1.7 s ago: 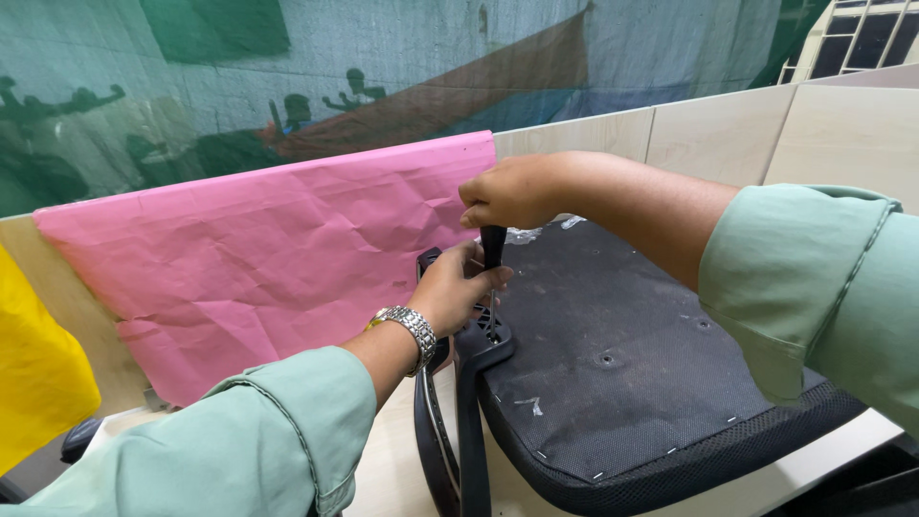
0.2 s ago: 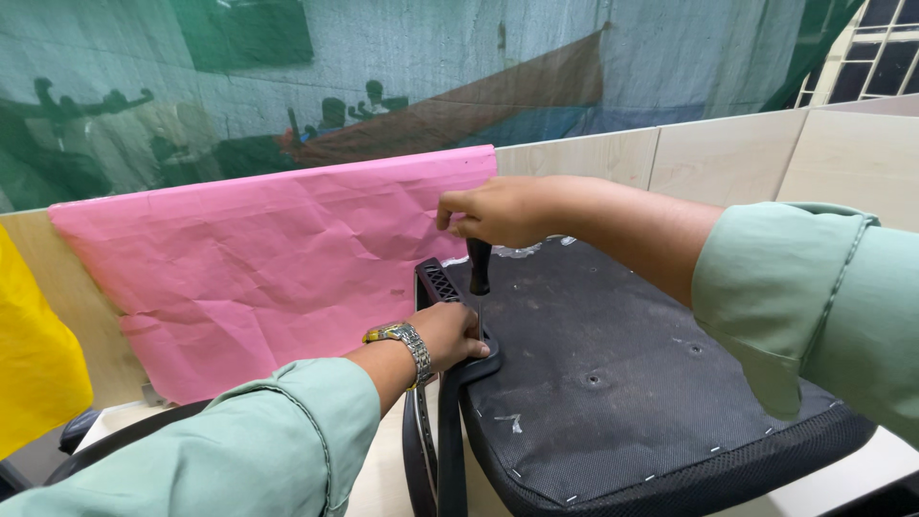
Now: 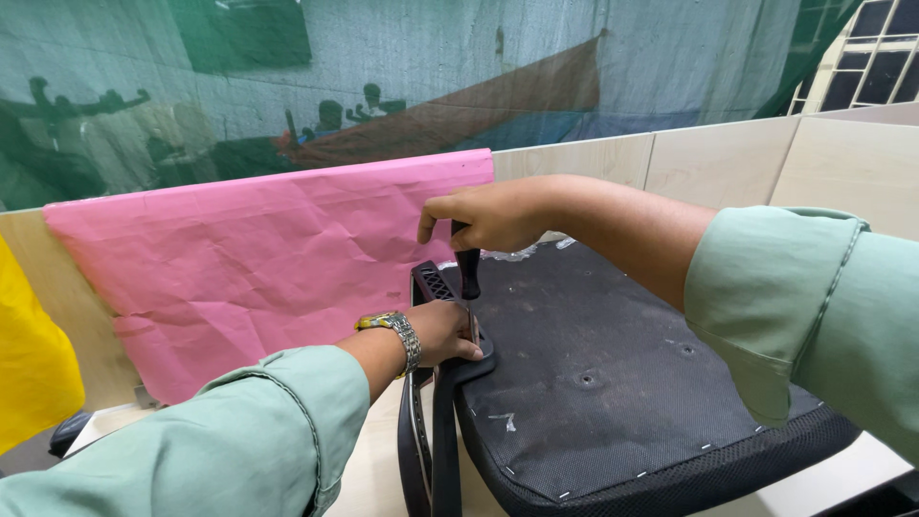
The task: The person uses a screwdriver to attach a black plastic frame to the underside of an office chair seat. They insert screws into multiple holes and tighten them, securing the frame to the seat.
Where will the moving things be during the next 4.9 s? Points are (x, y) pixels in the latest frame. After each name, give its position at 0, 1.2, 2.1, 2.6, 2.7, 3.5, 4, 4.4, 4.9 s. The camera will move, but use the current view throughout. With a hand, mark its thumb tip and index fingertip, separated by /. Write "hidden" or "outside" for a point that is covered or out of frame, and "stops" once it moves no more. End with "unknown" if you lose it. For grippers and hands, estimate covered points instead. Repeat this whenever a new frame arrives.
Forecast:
left hand: (479, 358)/(468, 349) (484, 356)/(470, 344) (474, 260)/(474, 249) (491, 271)/(476, 258) (493, 272)/(471, 249) (499, 274)/(474, 256) (495, 278)/(488, 262) (477, 264)/(472, 271) (481, 317)/(486, 351)
right hand: (457, 249)/(429, 239) (441, 258)/(423, 245) (464, 245)/(431, 227) (441, 233)/(471, 223) (446, 234)/(471, 225) (444, 238)/(471, 228) (449, 239)/(479, 222) (474, 251)/(468, 244) (455, 228)/(452, 204)

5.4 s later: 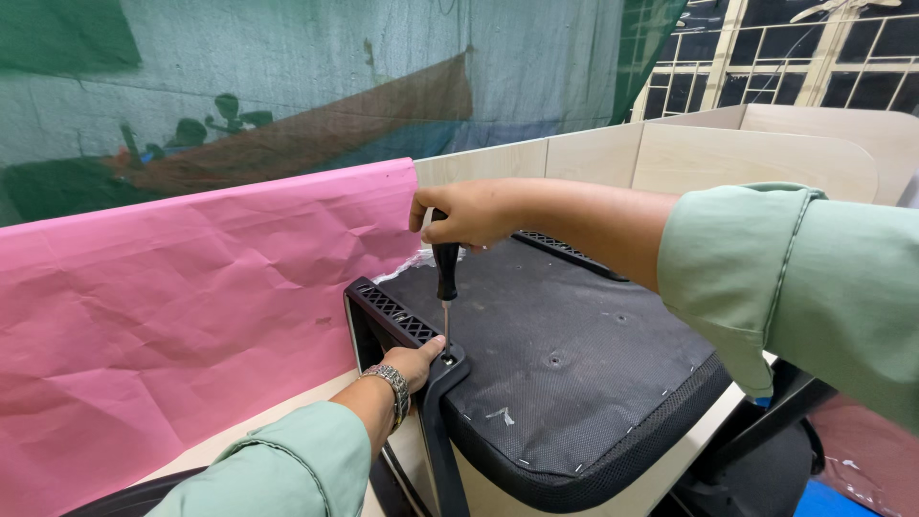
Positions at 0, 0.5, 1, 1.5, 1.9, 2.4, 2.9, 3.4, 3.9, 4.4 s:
black-handled screwdriver: (447, 281) (446, 280) (440, 282) (443, 282) (447, 275) (447, 281) (452, 279) (449, 278) (439, 275) (546, 338)
right hand: (431, 238)/(426, 232) (417, 234)/(431, 231) (416, 246)/(418, 238) (427, 249)/(395, 233) (419, 232)/(409, 220) (419, 234)/(414, 226) (419, 236)/(415, 219) (412, 237)/(414, 220) (424, 241)/(406, 218) (474, 347)/(451, 349)

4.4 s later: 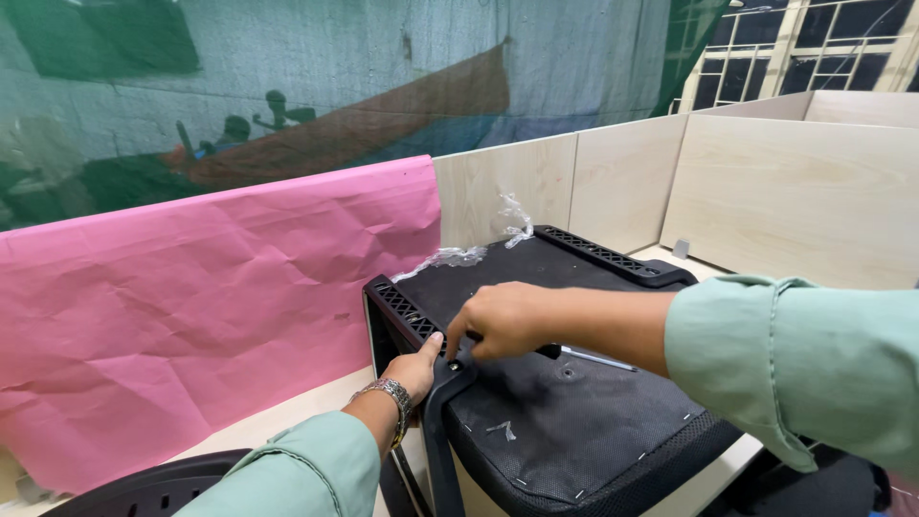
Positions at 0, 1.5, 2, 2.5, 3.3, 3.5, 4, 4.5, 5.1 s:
black-handled screwdriver: (554, 350) (538, 346) (508, 349) (473, 344) (487, 276) (476, 281) (472, 278) (473, 280) (466, 288)
left hand: (438, 330)/(423, 368) (442, 332)/(448, 376) (441, 342)/(446, 368) (437, 333)/(438, 379) (451, 338)/(449, 373) (452, 336)/(455, 371) (453, 337)/(447, 373) stops
right hand: (480, 355)/(457, 356) (469, 367)/(470, 364) (473, 371)/(469, 365) (471, 370)/(466, 365) (459, 224)/(450, 221) (450, 228)/(448, 225) (451, 222)/(450, 219) (456, 221)/(456, 222) (440, 232)/(454, 232)

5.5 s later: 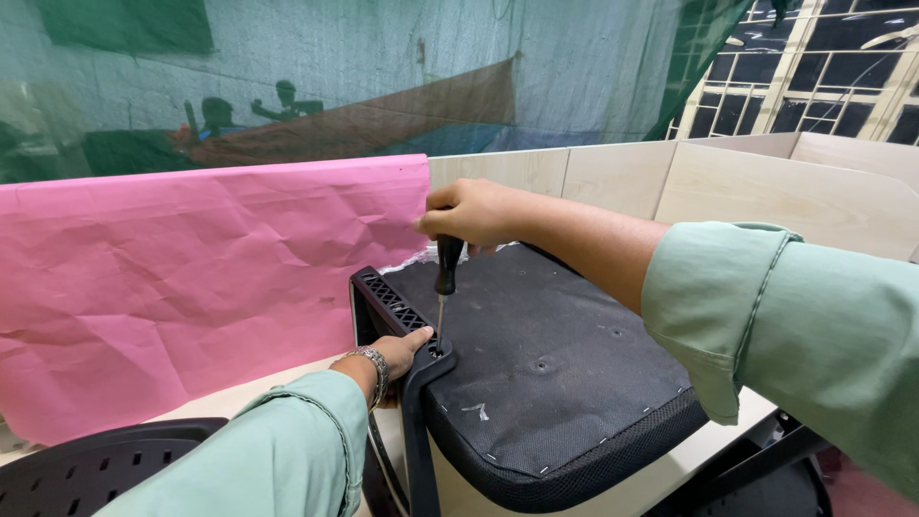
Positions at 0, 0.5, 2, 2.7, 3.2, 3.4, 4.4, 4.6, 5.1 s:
black-handled screwdriver: (447, 277) (450, 270) (441, 272) (442, 271) (441, 272) (440, 272) (435, 265) (433, 263) (439, 268)
right hand: (426, 224)/(440, 234) (441, 230)/(423, 218) (432, 245)/(394, 207) (424, 237)/(427, 215) (428, 247)/(414, 220) (413, 241)/(419, 223) (425, 229)/(415, 200) (426, 230)/(415, 200) (415, 222)/(419, 211)

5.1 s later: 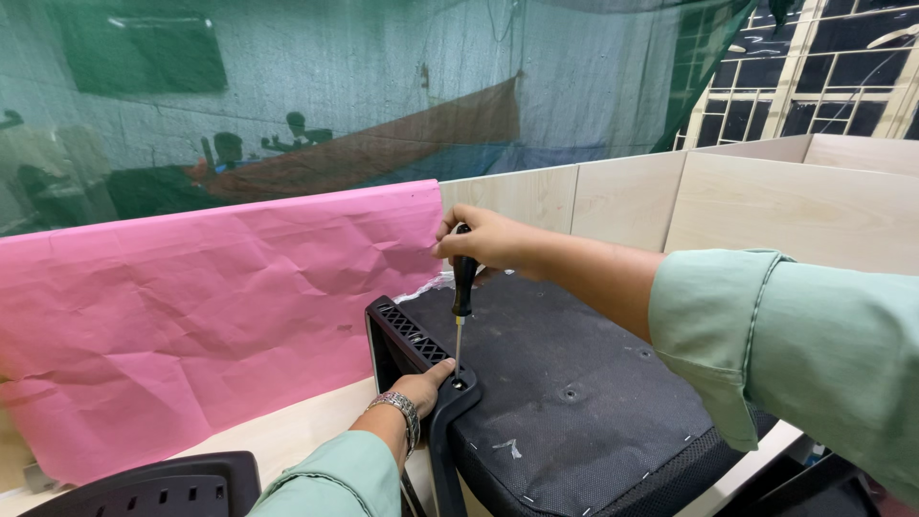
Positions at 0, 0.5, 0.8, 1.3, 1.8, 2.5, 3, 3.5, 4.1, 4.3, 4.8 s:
black-handled screwdriver: (462, 297) (458, 305) (463, 304) (463, 304) (457, 303) (471, 350) (463, 367) (463, 368) (466, 367) (465, 366) (465, 355)
left hand: (452, 359)/(436, 387) (450, 360)/(441, 387) (450, 360)/(441, 383) (450, 360)/(441, 385) (452, 360)/(443, 386) (448, 357)/(438, 384) (448, 359)/(437, 389) (446, 360)/(442, 389) (445, 360)/(464, 383) (449, 359)/(463, 393) (441, 361)/(452, 384)
right hand: (438, 253)/(440, 241) (428, 258)/(458, 260) (442, 266)/(436, 253) (440, 267)/(447, 256) (451, 259)/(435, 244) (466, 381)/(459, 378) (464, 390)/(460, 383) (467, 393)/(465, 387) (462, 391)/(459, 384) stops

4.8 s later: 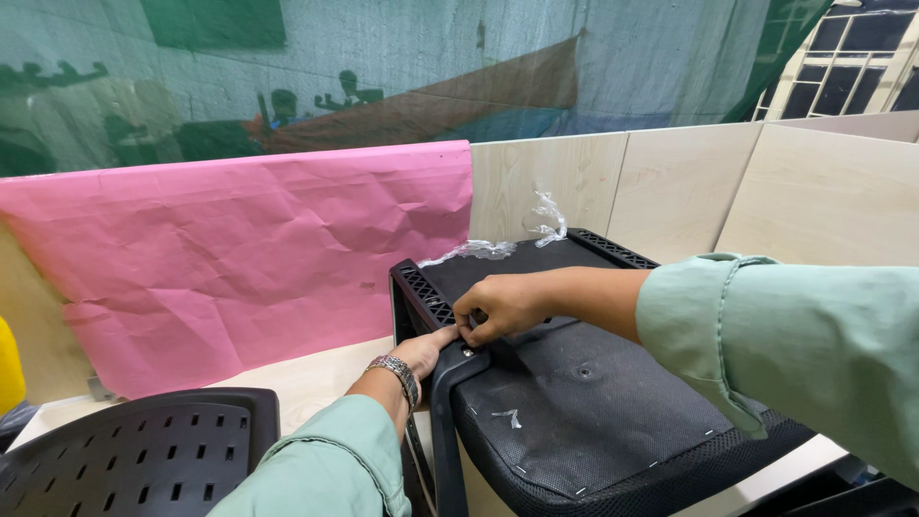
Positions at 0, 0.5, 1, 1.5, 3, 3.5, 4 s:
black-handled screwdriver: (478, 317) (503, 310) (521, 294) (500, 261) (479, 262) stops
right hand: (472, 348)/(472, 341) (476, 355)/(473, 348) (472, 349)/(473, 341) (474, 269)/(442, 245) (448, 195)/(462, 208) (442, 219)/(467, 217) (457, 225)/(470, 209)

